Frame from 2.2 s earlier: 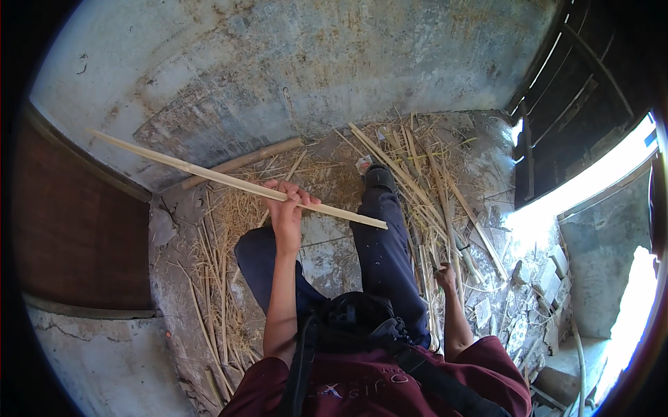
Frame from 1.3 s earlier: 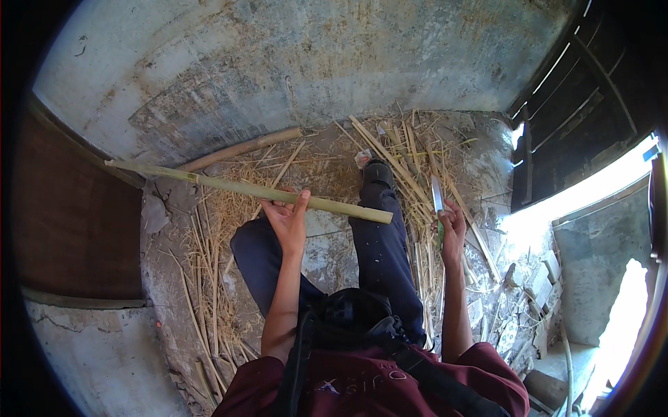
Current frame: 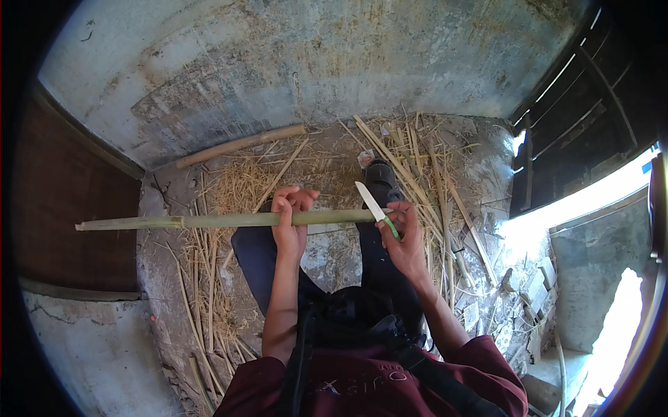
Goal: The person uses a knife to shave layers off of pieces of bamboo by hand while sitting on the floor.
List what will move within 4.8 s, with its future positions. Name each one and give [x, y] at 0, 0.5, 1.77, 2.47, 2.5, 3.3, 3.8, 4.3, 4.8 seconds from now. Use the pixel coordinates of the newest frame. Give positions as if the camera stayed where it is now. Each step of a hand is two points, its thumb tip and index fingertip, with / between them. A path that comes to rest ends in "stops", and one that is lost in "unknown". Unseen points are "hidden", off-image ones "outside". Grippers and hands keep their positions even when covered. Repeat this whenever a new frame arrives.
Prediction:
long split bamboo strip: [236, 220] [231, 235] [236, 274] [251, 303] [252, 306] [306, 324] stops
green-handled knife: [380, 215] [391, 226] [395, 223] [403, 224] [403, 224] [395, 238] [400, 235] stops
left hand: [281, 196]/[297, 192] [284, 204]/[311, 212] [307, 232]/[327, 239] [341, 269]/[340, 275] [340, 270]/[341, 277] [371, 303]/[360, 296] [375, 303]/[361, 295] [380, 307]/[361, 301] [382, 309]/[358, 301]
right hand: [382, 225]/[391, 207] [393, 236]/[398, 216] [396, 234]/[396, 242] [398, 236]/[402, 240] [399, 236]/[402, 240] [398, 248]/[404, 246] [400, 244]/[404, 243] [404, 247]/[408, 243] [406, 249]/[412, 244]

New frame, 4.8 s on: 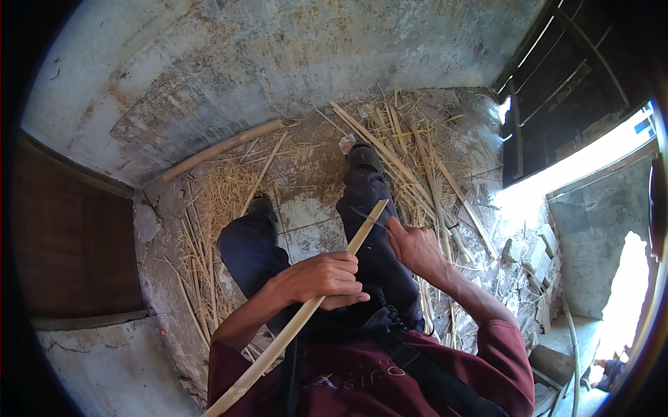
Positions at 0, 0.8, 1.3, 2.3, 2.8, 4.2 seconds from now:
long split bamboo strip: [293, 326] [292, 327] [292, 325] [269, 308] [233, 290] [204, 263]
green-handled knife: [384, 225] [384, 226] [382, 222] [396, 208] [381, 213] [375, 196]
left hand: [367, 300]/[341, 295] [363, 300]/[340, 296] [362, 298]/[337, 293] [346, 281]/[331, 279] [319, 273]/[315, 249] [293, 240]/[303, 220]
right hand: [390, 234]/[396, 228] [388, 235]/[391, 227] [385, 230]/[388, 227] [392, 215]/[392, 221] [383, 223]/[389, 204] [366, 220]/[369, 183]

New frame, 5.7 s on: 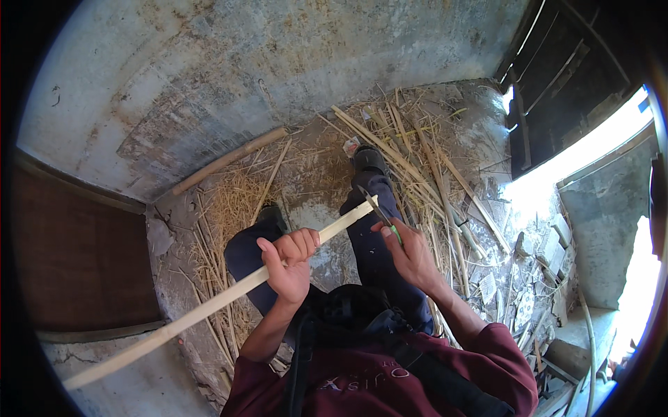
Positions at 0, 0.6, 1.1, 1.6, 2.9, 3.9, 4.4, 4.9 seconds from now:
long split bamboo strip: [224, 298] [217, 279] [218, 287] [223, 291] [243, 305] [261, 309] [273, 314] [290, 323]
green-handled knife: [385, 219] [371, 222] [371, 224] [368, 224] [374, 233] [384, 227] stops
left hand: [255, 239]/[288, 264] [248, 228]/[277, 254] [251, 233]/[279, 259] [252, 237]/[281, 260] [263, 252]/[294, 274] [280, 272]/[302, 282] [296, 289]/[308, 286] [329, 309]/[320, 296]
right hand: [387, 228]/[382, 231] [374, 232]/[381, 243] [372, 235]/[378, 244] [370, 231]/[376, 253] [375, 243]/[382, 241] [381, 236]/[384, 242] [382, 240]/[384, 242] [386, 239]/[389, 242]

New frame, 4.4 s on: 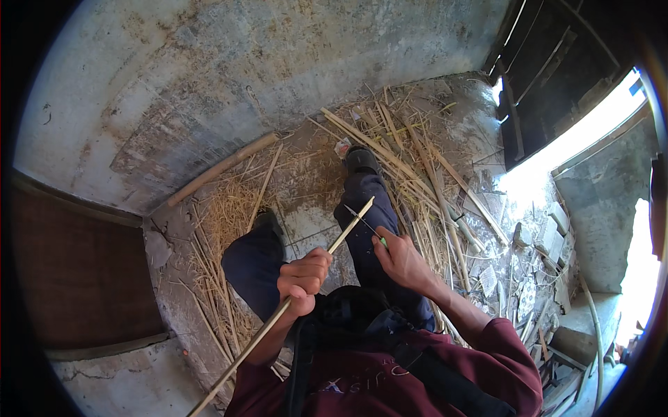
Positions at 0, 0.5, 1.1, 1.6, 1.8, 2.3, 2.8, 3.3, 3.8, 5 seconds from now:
long split bamboo strip: [271, 321] [288, 329] [293, 328] stops
green-handled knife: [375, 231] [379, 231] [373, 232] [379, 227] [394, 221] [381, 231] [380, 228] [408, 194] [375, 231] [379, 227]
left hand: [292, 295]/[305, 291] [325, 313]/[317, 300] [330, 313]/[319, 301] [338, 314]/[324, 304] [341, 315]/[326, 304] [341, 310]/[325, 305] [341, 311]/[324, 304] [344, 316]/[325, 307] [342, 305]/[326, 306] [341, 303]/[328, 304]
right hand: [376, 241]/[379, 242] [381, 240]/[384, 242] [376, 242]/[381, 233] [389, 238]/[391, 227] [392, 231]/[394, 225] [377, 240]/[381, 238] [390, 238]/[391, 228] [402, 199]/[408, 199] [379, 237]/[383, 246] [381, 235]/[384, 246]

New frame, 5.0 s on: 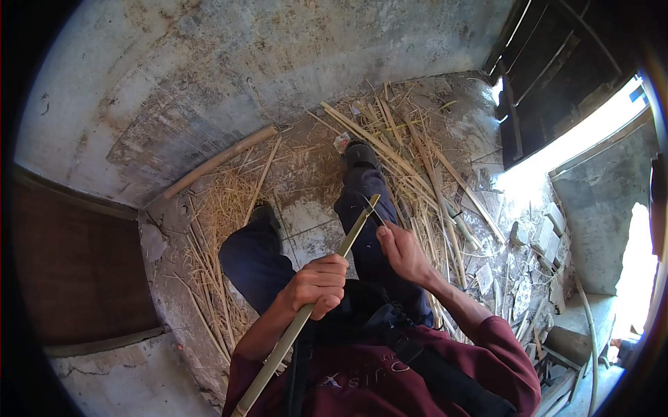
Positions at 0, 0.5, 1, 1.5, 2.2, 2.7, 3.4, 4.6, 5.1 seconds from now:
long split bamboo strip: [294, 327] [292, 328] [295, 327] [293, 329] [232, 290] [221, 258] [233, 254] [243, 221] [268, 232]
green-handled knife: [381, 221] [377, 224] [377, 218] [391, 183] [403, 184] [407, 189] [395, 217] [403, 203] [410, 186]
left hand: [344, 297]/[330, 298] [342, 297]/[329, 299] [347, 294]/[329, 297] [347, 297]/[327, 297] [221, 254]/[261, 272] [223, 227]/[252, 259] [232, 225]/[255, 260] [257, 222]/[293, 216] [296, 249]/[283, 246]
right hand: [383, 229]/[385, 240] [377, 231]/[385, 233] [382, 228]/[392, 217] [401, 193]/[407, 184] [390, 198]/[385, 188] [393, 200]/[384, 198] [385, 242]/[367, 231] [400, 246]/[379, 198] [404, 216]/[393, 182]

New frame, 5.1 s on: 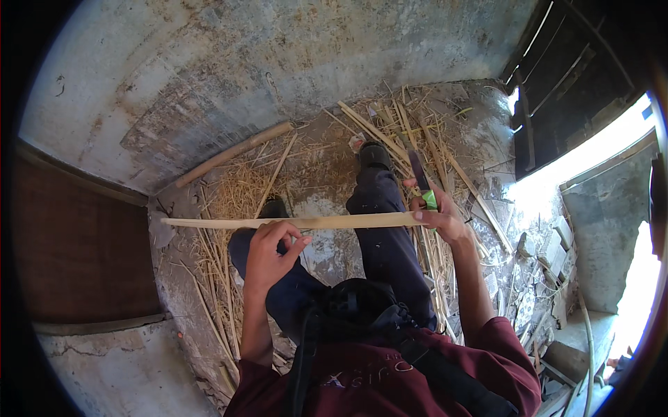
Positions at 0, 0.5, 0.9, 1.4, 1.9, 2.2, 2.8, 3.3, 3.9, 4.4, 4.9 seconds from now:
long split bamboo strip: [282, 223] [285, 205] [280, 190] [251, 165] [315, 113] [339, 98] [350, 104] [350, 106] [351, 109] [336, 114] [280, 198]
green-handled knife: [425, 188] [440, 185] [460, 183] [450, 181] [471, 189] [487, 184] [481, 189] [478, 186] [478, 188] [480, 188] [448, 166]
left hand: [308, 242]/[295, 238] [301, 223]/[279, 188] [260, 209]/[215, 197] [253, 185]/[261, 145] [299, 185]/[289, 157] [304, 193]/[301, 179] outside outside unknown
right hand: [417, 216]/[408, 183] [430, 209]/[422, 181] [450, 202]/[446, 175] [442, 201]/[436, 174] [463, 201]/[460, 180] [477, 194]/[476, 174] [471, 195]/[472, 177] [469, 195]/[470, 177] [468, 196]/[471, 177] [464, 198]/[467, 174] [427, 188]/[426, 162]

